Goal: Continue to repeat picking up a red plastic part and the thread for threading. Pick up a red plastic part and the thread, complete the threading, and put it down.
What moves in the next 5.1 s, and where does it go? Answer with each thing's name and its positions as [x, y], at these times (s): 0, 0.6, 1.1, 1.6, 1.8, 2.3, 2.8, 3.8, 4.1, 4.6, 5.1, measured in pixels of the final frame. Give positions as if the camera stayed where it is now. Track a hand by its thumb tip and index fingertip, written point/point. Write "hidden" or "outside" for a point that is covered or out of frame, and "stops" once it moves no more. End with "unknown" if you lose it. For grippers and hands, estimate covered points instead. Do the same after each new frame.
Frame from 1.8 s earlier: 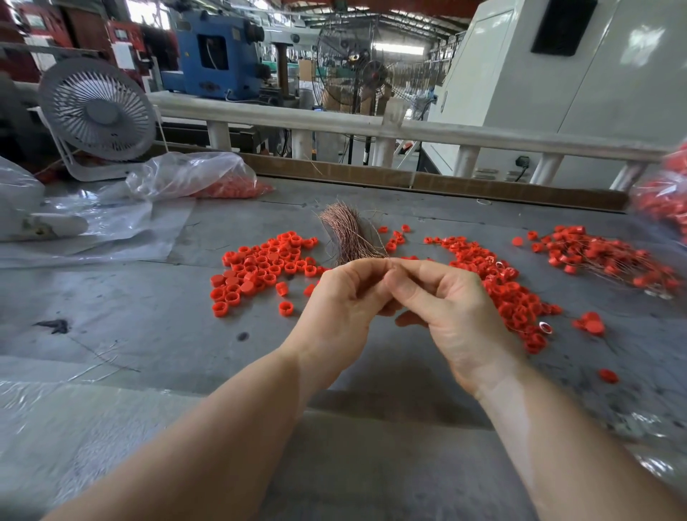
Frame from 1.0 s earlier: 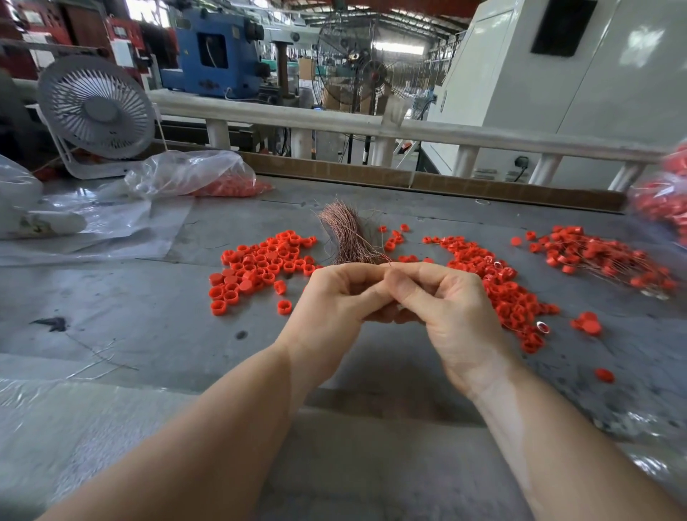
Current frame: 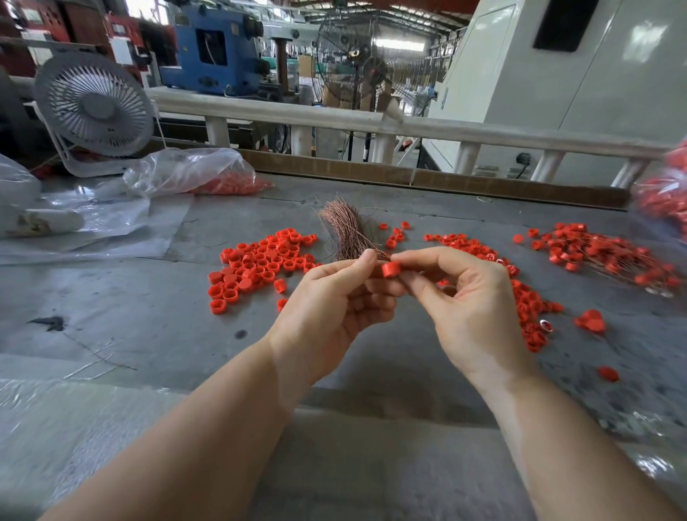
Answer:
red plastic cap with attached wire: [391, 270] hidden hidden hidden hidden [529, 276] stops
hollow red plastic cap: hidden hidden [387, 288] [387, 288] [387, 288] [387, 288] [385, 290] [368, 294] [368, 293] [365, 286] hidden
thin copper wire thread: hidden hidden hidden hidden hidden hidden hidden hidden hidden [384, 279] [398, 266]
left hand: [377, 249]/[405, 277] [388, 287]/[395, 279] [360, 267]/[366, 261] [361, 271]/[367, 258] [353, 277]/[363, 264] [334, 271]/[344, 263] [341, 281]/[350, 267] [380, 298]/[378, 289] [379, 298]/[377, 289] [383, 296]/[383, 282] [393, 291]/[406, 287]
right hand: [393, 269]/[389, 257] [397, 280]/[387, 271] [406, 274]/[401, 274] [489, 255]/[483, 258] [557, 272]/[553, 274] [535, 269]/[527, 271] [394, 289]/[373, 269] [401, 289]/[404, 276] [398, 292]/[405, 299] [395, 295]/[378, 269] [418, 257]/[407, 252]

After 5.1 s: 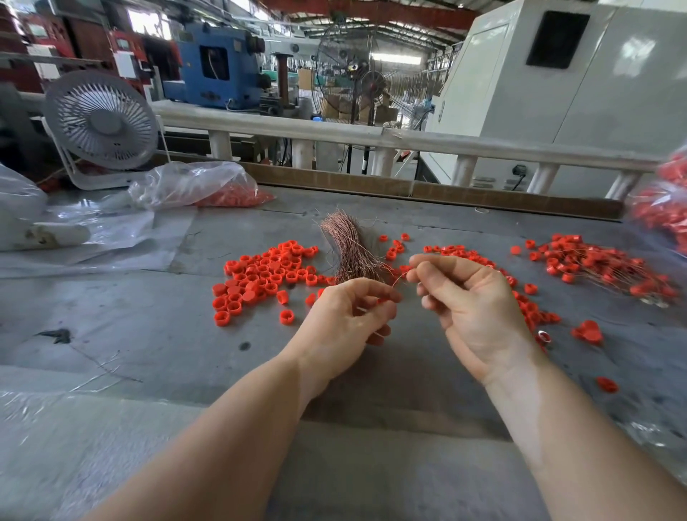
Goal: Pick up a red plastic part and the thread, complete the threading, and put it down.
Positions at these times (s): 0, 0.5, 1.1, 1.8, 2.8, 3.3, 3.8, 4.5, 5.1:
hollow red plastic cap: hidden hidden [366, 288] [354, 283] hidden hidden [379, 277] stops
thin copper wire thread: [398, 279] [395, 292] [383, 285] [376, 266] [388, 272] [393, 279] [397, 270] stops
left hand: [394, 303]/[406, 300] [390, 301]/[404, 302] [365, 275]/[380, 275] [352, 272]/[369, 268] [367, 280]/[384, 286] [390, 297]/[403, 293] [379, 285]/[390, 264] [376, 284]/[395, 264] [375, 278]/[390, 261]
right hand: [417, 271]/[407, 265] [398, 284]/[392, 280] [393, 292]/[382, 259] [400, 288]/[383, 253] [443, 265]/[436, 246] [392, 276]/[392, 275] [407, 270]/[399, 263] [408, 272]/[398, 268] [407, 274]/[396, 270]

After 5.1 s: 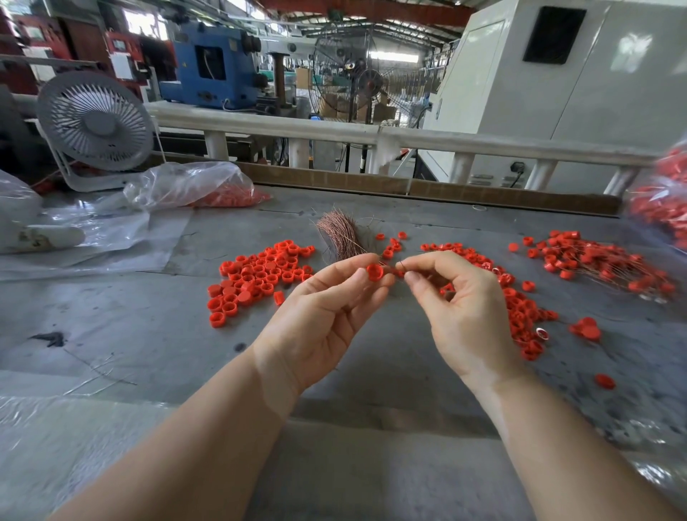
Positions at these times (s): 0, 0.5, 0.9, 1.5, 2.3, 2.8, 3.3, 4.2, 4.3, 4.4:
right hand: [403, 273]/[392, 268] [405, 272]/[394, 267] [405, 270]/[394, 263] [401, 275]/[392, 274] [396, 279]/[389, 282] stops

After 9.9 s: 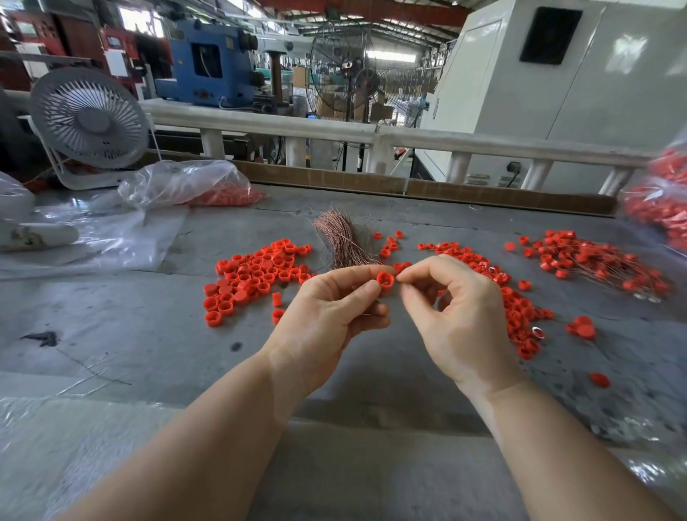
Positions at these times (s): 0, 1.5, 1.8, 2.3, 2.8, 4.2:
hollow red plastic cap: [385, 279] [375, 272] [369, 271] [370, 269] [376, 270] [373, 287]
thin copper wire thread: [397, 280] [389, 279] [386, 277] [386, 277] [395, 294] [402, 331]
left hand: [379, 285]/[398, 274] [373, 280]/[394, 264] [369, 278]/[388, 266] [370, 276]/[388, 264] [373, 278]/[394, 261] [371, 291]/[382, 280]
right hand: [403, 278]/[395, 285] [396, 282]/[384, 277] [397, 281]/[385, 276] [392, 283]/[381, 277] [379, 288]/[385, 283] [459, 292]/[448, 281]

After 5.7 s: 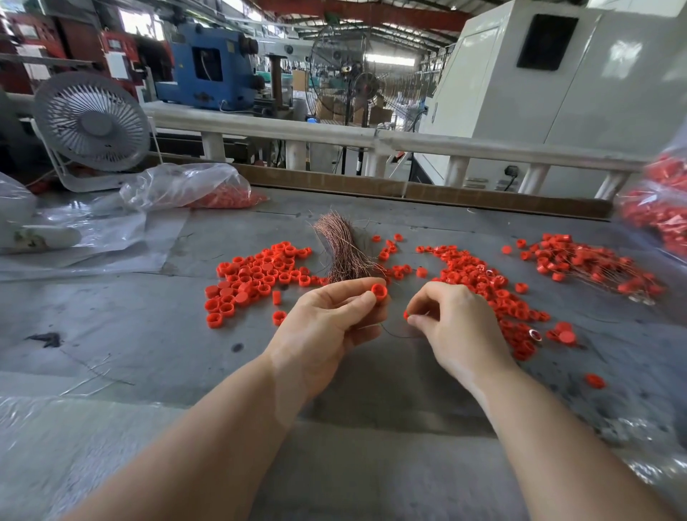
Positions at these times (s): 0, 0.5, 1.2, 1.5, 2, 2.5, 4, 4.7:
small red plastic insert: [407, 316] [404, 282] [388, 288] [398, 284] [393, 284] [391, 283] [389, 275] [387, 278]
right hand: [409, 313]/[405, 313] [398, 285]/[401, 277] [381, 290]/[374, 272] [392, 285]/[393, 281] [388, 291]/[390, 271] [387, 287]/[390, 272] [388, 282]/[388, 278] [388, 285]/[386, 281]

